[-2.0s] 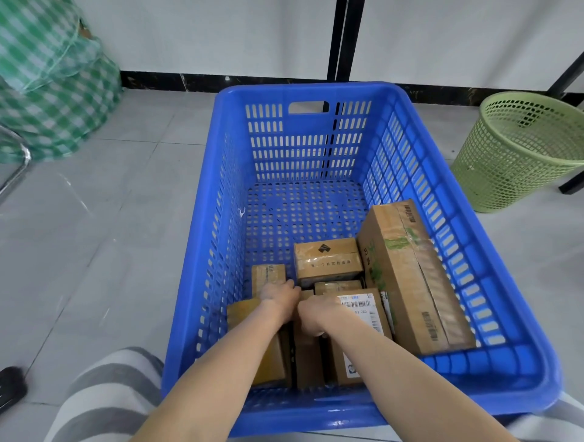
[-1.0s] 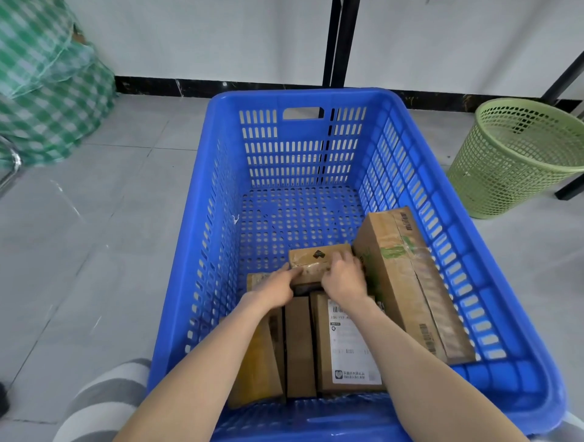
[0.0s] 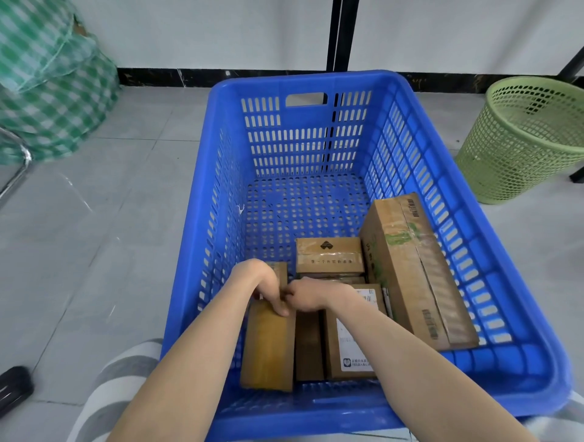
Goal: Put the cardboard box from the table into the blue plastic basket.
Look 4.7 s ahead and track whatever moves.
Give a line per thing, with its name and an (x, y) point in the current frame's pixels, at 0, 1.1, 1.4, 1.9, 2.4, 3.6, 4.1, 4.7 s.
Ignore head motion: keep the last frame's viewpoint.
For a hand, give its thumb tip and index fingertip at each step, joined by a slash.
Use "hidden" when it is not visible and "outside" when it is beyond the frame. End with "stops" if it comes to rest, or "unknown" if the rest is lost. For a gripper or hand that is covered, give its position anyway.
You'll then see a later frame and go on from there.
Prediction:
yellow-taped cardboard box: (269, 344) (237, 372) (237, 372) (237, 372) hidden hidden hidden hidden
left hand: (290, 317)/(272, 299) (309, 174)/(292, 123) unknown
right hand: (286, 297)/(287, 299) (341, 170)/(353, 116) unknown

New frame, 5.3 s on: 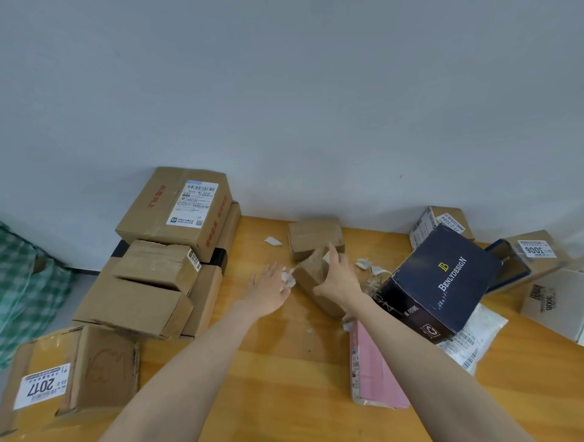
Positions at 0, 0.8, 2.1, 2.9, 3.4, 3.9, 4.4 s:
small cardboard box with narrow barcode label: (318, 278) (297, 270) (307, 252) (312, 249) (311, 241) (298, 263) (296, 265)
left hand: (289, 284)/(280, 260) (306, 278)/(283, 244) (300, 279)/(293, 222) (287, 266)/(314, 224) (311, 260)/(297, 255) (298, 292)/(279, 262) (280, 279)/(257, 259)
right hand: (313, 291)/(330, 242) (330, 252)/(325, 255) (333, 252)/(328, 256) (324, 242)/(315, 247) (329, 272)/(321, 246) (330, 242)/(347, 234) (307, 292)/(324, 254)

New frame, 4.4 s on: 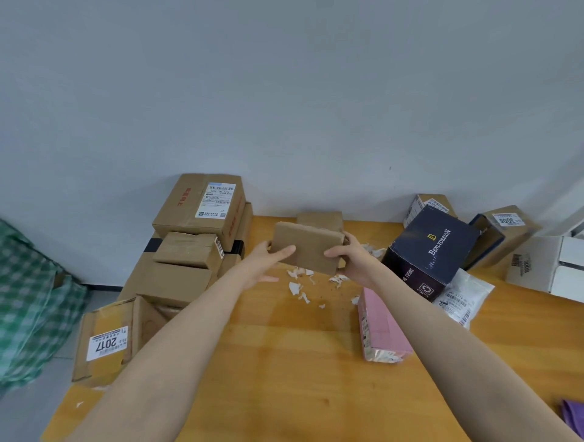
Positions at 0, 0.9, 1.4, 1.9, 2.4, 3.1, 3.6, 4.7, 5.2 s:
small cardboard box with narrow barcode label: (308, 247) (293, 372) outside outside outside outside outside outside outside
left hand: (298, 248)/(275, 239) (284, 382)/(264, 338) outside outside outside outside outside outside outside
right hand: (321, 258)/(331, 233) (315, 365)/(331, 332) outside outside outside outside outside outside outside

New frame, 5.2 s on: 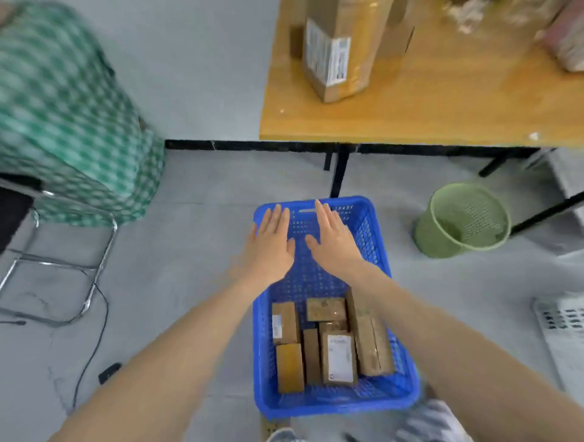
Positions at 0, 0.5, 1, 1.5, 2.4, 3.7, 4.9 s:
small white paper scrap: (534, 136) (534, 136) (534, 136) (534, 136) (521, 61) hidden hidden
left hand: (290, 235)/(281, 203) outside outside outside (490, 37)/(479, 30) outside outside
right hand: (308, 233)/(320, 199) outside outside outside (540, 73)/(512, 59) outside outside

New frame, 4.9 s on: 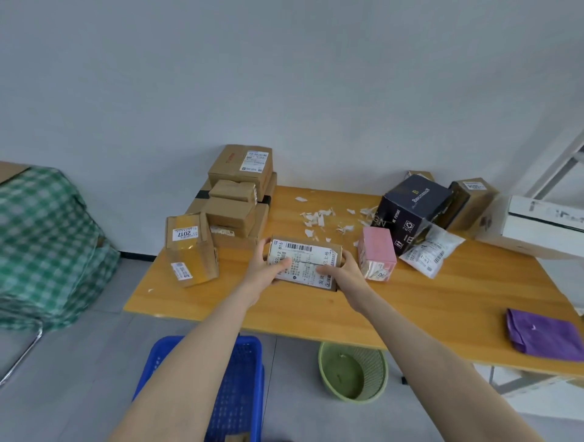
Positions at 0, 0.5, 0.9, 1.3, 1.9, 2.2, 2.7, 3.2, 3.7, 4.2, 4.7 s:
small cardboard box with large shipping label: (304, 264) (330, 356) (318, 406) (240, 422) outside outside outside outside outside outside outside
left hand: (292, 259)/(273, 237) (315, 357)/(288, 319) (301, 408)/(277, 357) (220, 429)/(200, 383) (121, 432)/(123, 415) outside/(140, 425) outside outside outside outside outside
right hand: (314, 270)/(330, 252) (342, 369)/(349, 343) (328, 408)/(336, 388) (252, 420)/(271, 394) outside/(187, 414) outside/(196, 438) outside outside outside outside outside

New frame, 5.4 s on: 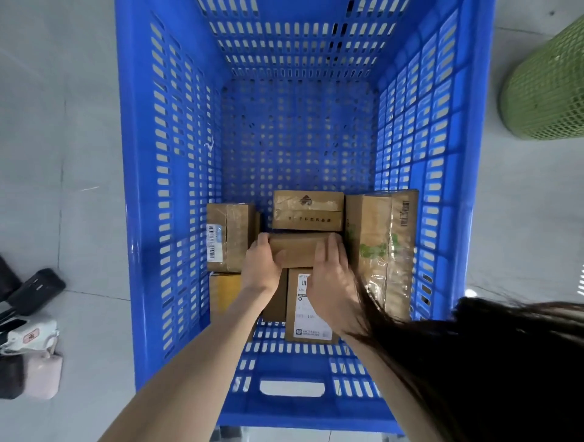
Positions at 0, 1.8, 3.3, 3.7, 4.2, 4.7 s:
small cardboard box with large shipping label: (302, 250) (314, 247) hidden hidden hidden hidden
left hand: (282, 247)/(268, 233) (287, 254)/(277, 221) unknown
right hand: (315, 274)/(324, 241) (308, 290)/(316, 270) unknown

